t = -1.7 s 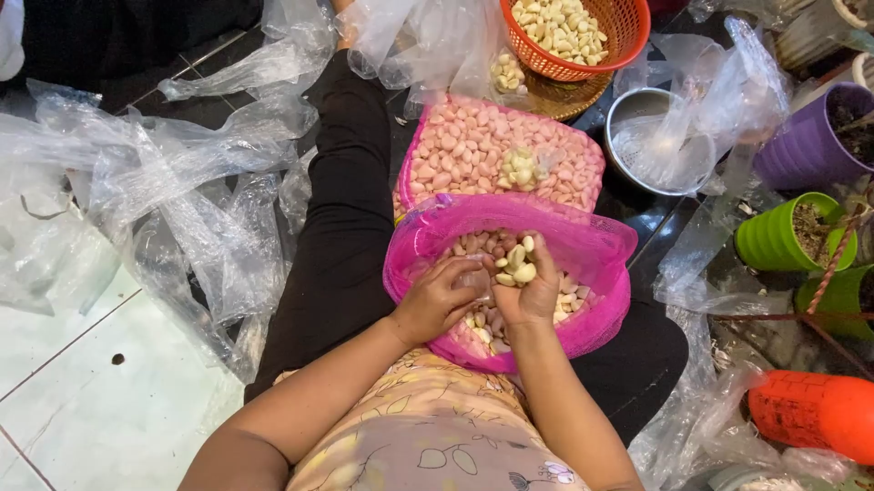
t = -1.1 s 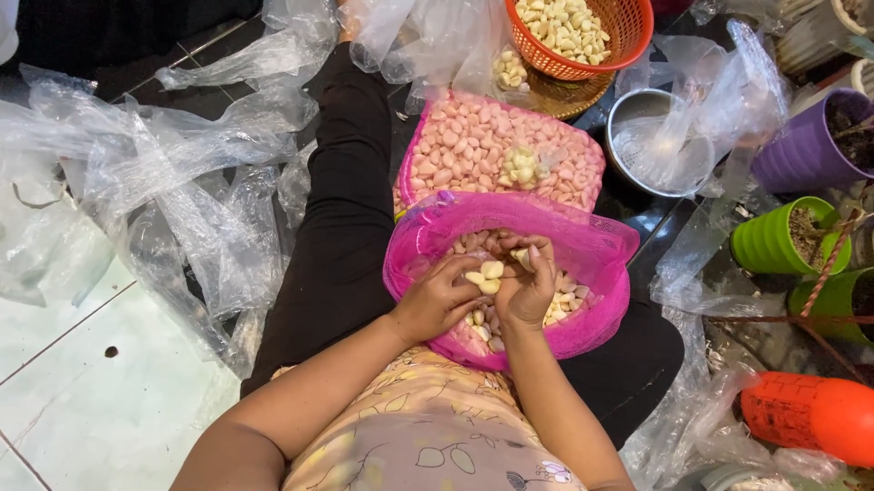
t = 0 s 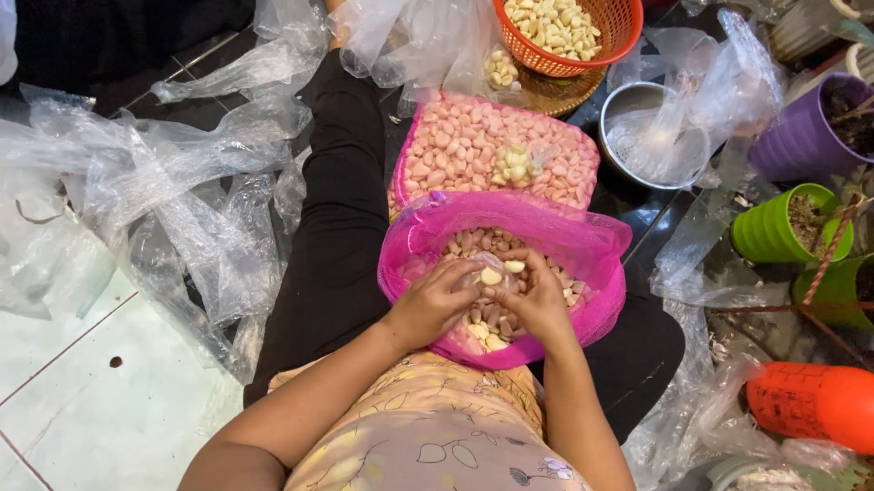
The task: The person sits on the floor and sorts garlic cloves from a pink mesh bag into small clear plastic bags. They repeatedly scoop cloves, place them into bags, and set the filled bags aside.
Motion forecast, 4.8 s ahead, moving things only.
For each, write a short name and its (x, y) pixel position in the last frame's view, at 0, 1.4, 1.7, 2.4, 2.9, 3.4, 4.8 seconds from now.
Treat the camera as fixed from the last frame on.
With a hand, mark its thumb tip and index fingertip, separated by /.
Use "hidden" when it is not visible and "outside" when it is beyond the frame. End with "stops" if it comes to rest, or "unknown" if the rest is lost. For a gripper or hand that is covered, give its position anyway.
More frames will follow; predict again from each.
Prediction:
small clear plastic bag of garlic: (488, 271) (505, 262) (500, 262) (498, 264) (491, 267) (484, 269) (525, 346)
handful of garlic cloves: hidden hidden hidden (543, 305) (518, 286) (491, 274) hidden
left hand: (474, 302)/(477, 296) (490, 291)/(491, 288) (485, 294)/(484, 292) (484, 298)/(482, 296) (486, 300)/(489, 297) (482, 302)/(487, 299) (511, 366)/(483, 354)
right hand: (483, 295)/(501, 253) (498, 340)/(493, 319) (498, 341)/(495, 327) (527, 325)/(521, 296) (500, 288)/(488, 254) (490, 289)/(488, 262) (587, 388)/(589, 336)

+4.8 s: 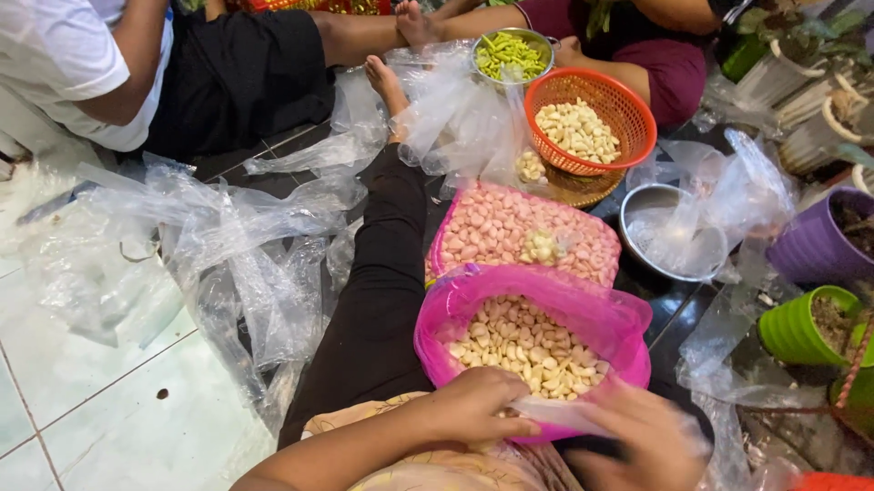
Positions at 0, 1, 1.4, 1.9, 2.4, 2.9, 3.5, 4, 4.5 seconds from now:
small clear plastic bag of garlic: (546, 411) (523, 341) (521, 397) (515, 386) (504, 390) (507, 392) (494, 408) (558, 209) (571, 181)
left hand: (533, 429)/(506, 415) (518, 383)/(508, 382) (518, 403)/(524, 396) (511, 385)/(522, 383) (504, 370)/(508, 362) (518, 380)/(511, 386) (484, 334)/(486, 339) (479, 349)/(488, 338) (481, 349)/(489, 343)
right hand: (608, 461)/(609, 405) (540, 394)/(541, 388) (536, 376)/(533, 374) (511, 384)/(514, 372) (511, 380)/(500, 375) (516, 366)/(514, 375) (513, 359)/(493, 380) (626, 234)/(601, 229) (698, 450)/(707, 451)

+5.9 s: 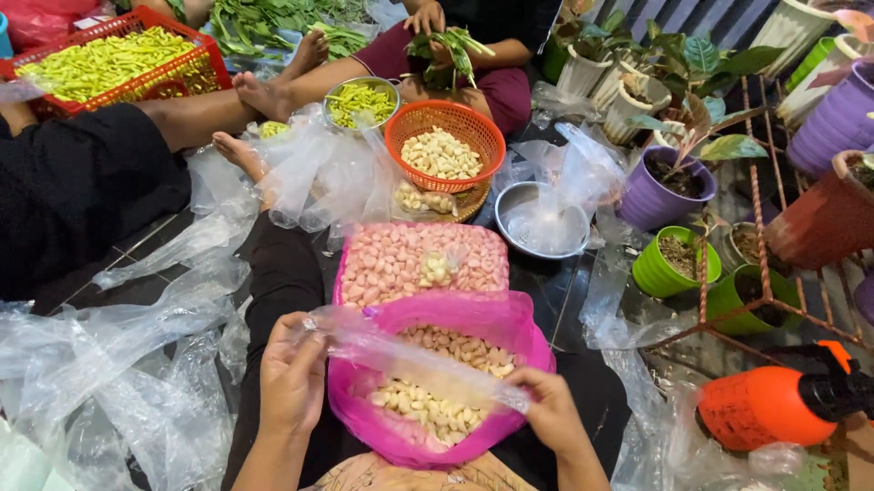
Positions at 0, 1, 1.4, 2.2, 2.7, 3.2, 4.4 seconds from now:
small clear plastic bag: (410, 359) (444, 340) (413, 346) (411, 370) (414, 374) (415, 377) (440, 391)
left hand: (320, 332)/(308, 318) (431, 400)/(425, 392) (416, 396)/(410, 383) (425, 410)/(439, 401) (405, 391)/(411, 373) (399, 383)/(397, 373) (438, 412)/(439, 403)
right hand: (499, 391)/(500, 391) (423, 388)/(431, 381) (419, 392)/(436, 398) (444, 386)/(455, 384) (423, 405)/(426, 383) (429, 396)/(434, 386) (455, 383)/(438, 387)

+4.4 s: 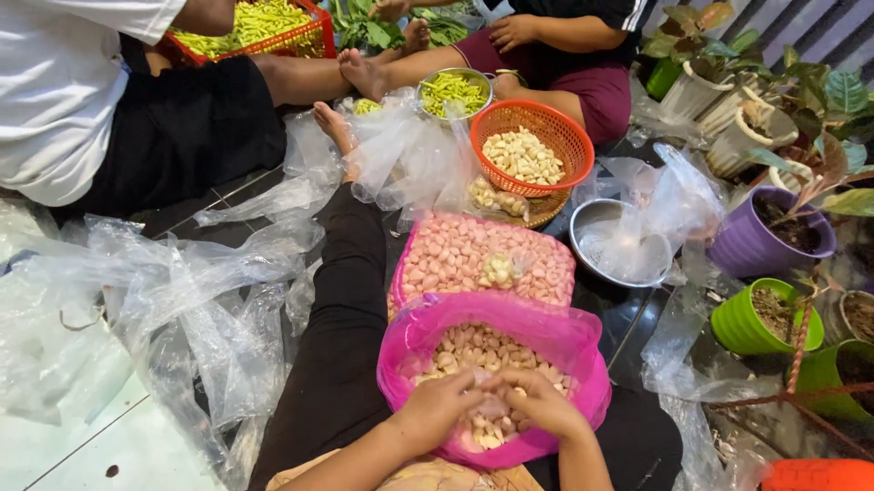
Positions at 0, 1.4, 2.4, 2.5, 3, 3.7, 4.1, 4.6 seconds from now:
small clear plastic bag: (485, 393) (468, 354) (461, 351) (468, 355) (471, 354) (485, 373) (484, 378) (488, 381)
handful of garlic cloves: hidden hidden hidden hidden (521, 382) (509, 361) (503, 366) (494, 379)
left hand: (480, 413)/(482, 404) (448, 379)/(466, 375) (454, 372)/(458, 367) (457, 372)/(460, 364) (462, 373)/(469, 362) (485, 406)/(486, 397) stops
right hand: (502, 389)/(483, 388) (462, 374)/(460, 368) (477, 416)/(468, 397) (471, 415)/(465, 401) (522, 353)/(510, 362) (527, 337)/(508, 340) (537, 345)/(520, 346) (555, 358)/(513, 353)

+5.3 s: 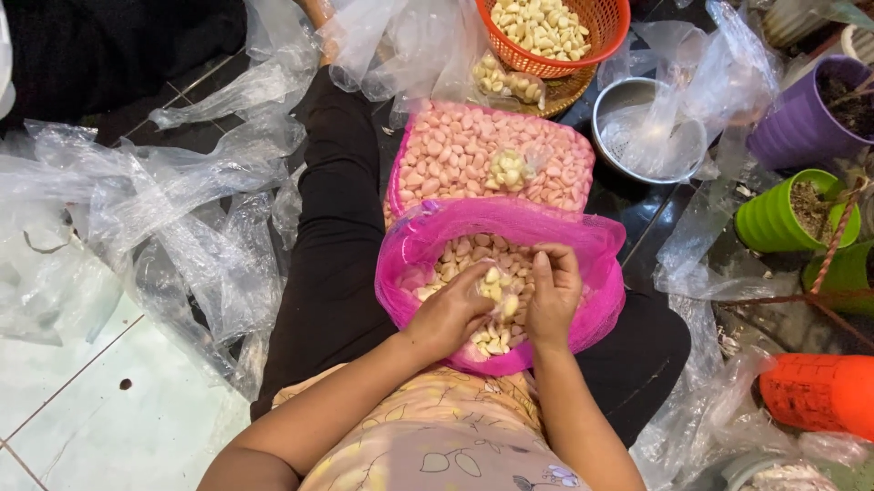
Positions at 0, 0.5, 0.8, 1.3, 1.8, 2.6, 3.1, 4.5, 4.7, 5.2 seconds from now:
small clear plastic bag: (497, 289) (488, 282) (478, 266) (474, 262) (489, 258) (496, 259) (503, 268) (500, 232) (492, 246) (499, 262)
handful of garlic cloves: hidden hidden hidden hidden hidden (544, 286) (546, 246) hidden hidden hidden
left hand: (487, 320)/(492, 312) (484, 308)/(485, 305) (475, 287)/(470, 288) (460, 299)/(473, 285) (471, 279)/(483, 273) (482, 289)/(490, 280) (497, 297)/(499, 290) (492, 259)/(489, 253) (478, 271)/(479, 266) (487, 290)/(489, 287)
right hand: (538, 254)/(531, 247) (488, 289)/(498, 269) (495, 283)/(505, 272) (463, 331)/(488, 292) (474, 343)/(492, 302) (558, 258)/(540, 266) (572, 220)/(547, 220) (450, 312)/(449, 304) (454, 317)/(468, 314) (523, 263)/(520, 260)

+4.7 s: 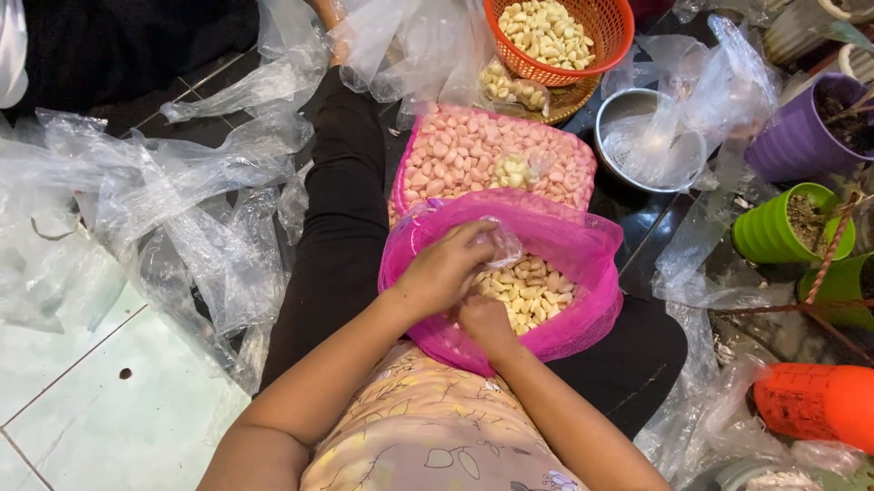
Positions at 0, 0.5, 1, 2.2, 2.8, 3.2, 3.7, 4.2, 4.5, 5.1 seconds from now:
small clear plastic bag: (500, 245) (506, 261) (506, 258) (553, 336) (489, 296) (501, 322) (466, 304) (473, 308) (480, 306) (481, 309)
handful of garlic cloves: hidden (545, 264) (527, 257) hidden hidden hidden hidden hidden hidden hidden
left hand: (485, 269)/(486, 265) (493, 287)/(495, 285) (491, 291)/(497, 288) (508, 344)/(487, 333) (482, 282)/(489, 290) (485, 312)/(498, 296) (456, 288)/(462, 281) (462, 299)/(471, 294) (475, 306)/(484, 297) (467, 312)/(476, 306)
right hand: (456, 317)/(470, 315) (530, 263)/(527, 261) (502, 261)/(505, 236) (502, 341)/(517, 295) (478, 341)/(480, 328) (506, 311)/(510, 302) (466, 302)/(469, 302) (482, 297)/(479, 296) (484, 288)/(482, 280) (480, 286)/(478, 277)

